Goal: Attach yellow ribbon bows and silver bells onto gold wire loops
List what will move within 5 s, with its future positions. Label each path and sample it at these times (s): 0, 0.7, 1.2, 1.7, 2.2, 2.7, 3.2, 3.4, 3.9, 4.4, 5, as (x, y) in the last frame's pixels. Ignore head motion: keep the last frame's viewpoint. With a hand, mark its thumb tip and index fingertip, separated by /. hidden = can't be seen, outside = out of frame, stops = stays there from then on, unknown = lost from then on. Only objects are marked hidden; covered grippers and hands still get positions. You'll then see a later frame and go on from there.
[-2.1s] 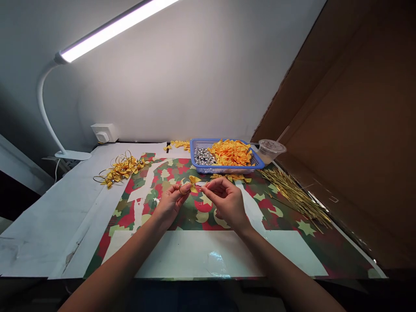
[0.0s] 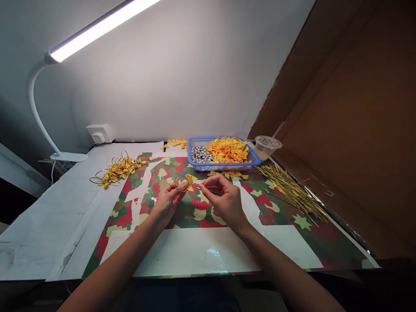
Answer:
yellow ribbon bow with gold wire loop: (190, 182) (192, 184) (195, 185) (195, 185) (195, 185) (194, 185) (186, 181) (186, 181) (183, 180) (197, 191) (198, 191)
sewing needle with thread: (198, 185) hidden hidden hidden hidden hidden hidden hidden (198, 191) (199, 188) (202, 192)
left hand: (189, 184)/(180, 186) (193, 186)/(183, 186) (194, 187)/(187, 185) (194, 188)/(189, 185) (195, 189)/(188, 185) (193, 187)/(185, 182) (181, 184)/(177, 179) (181, 186)/(176, 179) (179, 184)/(176, 181) (194, 192)/(190, 191) (195, 193)/(191, 193)
right hand: (200, 184)/(205, 187) (195, 191)/(195, 188) (197, 189)/(197, 194) (196, 187)/(196, 192) (196, 188)/(196, 193) (196, 189)/(197, 193) (216, 181)/(214, 185) (223, 180)/(221, 182) (201, 189)/(205, 187) (202, 188)/(208, 184) (204, 189)/(210, 185)

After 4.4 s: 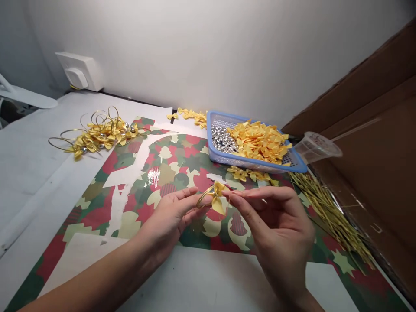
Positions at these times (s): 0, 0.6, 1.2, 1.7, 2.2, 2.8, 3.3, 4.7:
sewing needle with thread: (228, 198) (228, 202) (228, 202) (220, 195) stops
left hand: (211, 196)/(205, 192) (214, 197)/(206, 196) (212, 196)/(202, 192) (210, 190)/(205, 191) (203, 188)/(194, 188) (207, 188)/(193, 193) (206, 188)/(189, 193) (210, 190)/(184, 200)
right hand: (234, 198)/(250, 196) (233, 197)/(247, 195) (234, 199)/(253, 202) (227, 199)/(243, 204) (225, 199)/(219, 198) (226, 201)/(218, 199) (225, 202)/(218, 200) (229, 201)/(218, 202)

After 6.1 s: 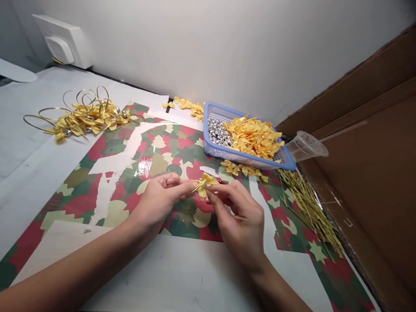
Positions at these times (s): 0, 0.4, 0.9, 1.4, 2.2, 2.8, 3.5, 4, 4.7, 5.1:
yellow ribbon bow with gold wire loop: (205, 184) (204, 184) (205, 185) (204, 185) (205, 187) (203, 183) (198, 178) (200, 184) stops
sewing needle with thread: (206, 190) (206, 190) hidden hidden hidden hidden (199, 183) (203, 190) hidden hidden
left hand: (199, 182)/(172, 190) (199, 182)/(168, 190) (200, 183)/(168, 190) (199, 184)/(168, 190) (201, 188)/(167, 191) (198, 184)/(165, 187) (197, 180)/(162, 186) (196, 184)/(161, 187) (196, 189)/(165, 189) (196, 189)/(165, 189)
right hand: (211, 192)/(205, 193) (211, 192)/(204, 193) (209, 191)/(204, 194) (205, 190)/(204, 194) (209, 192)/(206, 197) (208, 189)/(202, 194) (210, 192)/(196, 185) (211, 191)/(203, 193) (202, 192)/(202, 197) (199, 195)/(201, 196)

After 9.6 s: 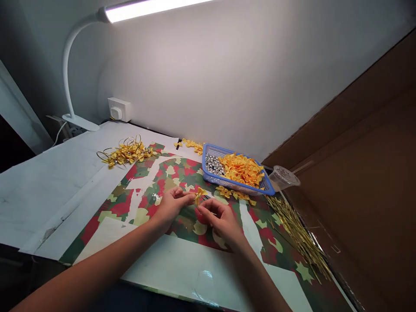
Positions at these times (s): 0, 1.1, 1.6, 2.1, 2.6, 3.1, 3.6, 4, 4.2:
yellow ribbon bow with gold wire loop: (199, 196) (199, 193) (197, 192) (197, 195) (198, 207) (207, 216) (206, 216) (206, 216) (203, 211)
sewing needle with thread: (198, 206) (202, 203) (194, 216) (212, 204) (214, 200) (216, 197) (241, 195) (241, 195) (208, 211)
left hand: (198, 196)/(178, 198) (198, 194)/(182, 195) (197, 194)/(178, 196) (195, 193)/(174, 195) (200, 206)/(181, 204) (202, 216)/(186, 209) stops
right hand: (198, 206)/(200, 211) (206, 204)/(203, 205) (196, 224)/(193, 224) (214, 199)/(214, 204) (203, 203)/(200, 204) (219, 195)/(218, 197) (251, 193)/(247, 189) (247, 191)/(244, 190) (209, 210)/(209, 212)

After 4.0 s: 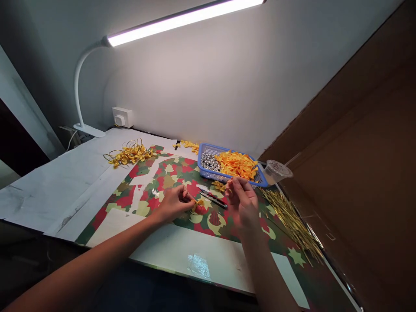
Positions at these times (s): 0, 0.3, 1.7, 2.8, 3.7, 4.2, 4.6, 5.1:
yellow ribbon bow with gold wire loop: (199, 205) (195, 199) (195, 202) (195, 198) (196, 197) (193, 198) stops
sewing needle with thread: (228, 185) (199, 199) (216, 184) hidden hidden (215, 181) (209, 175) (189, 236)
right hand: (232, 180)/(232, 181) (200, 198)/(201, 200) (220, 185)/(218, 187) (198, 196)/(200, 198) (200, 194)/(199, 199) (217, 183)/(219, 181) (209, 176)/(211, 172) (198, 200)/(199, 203)

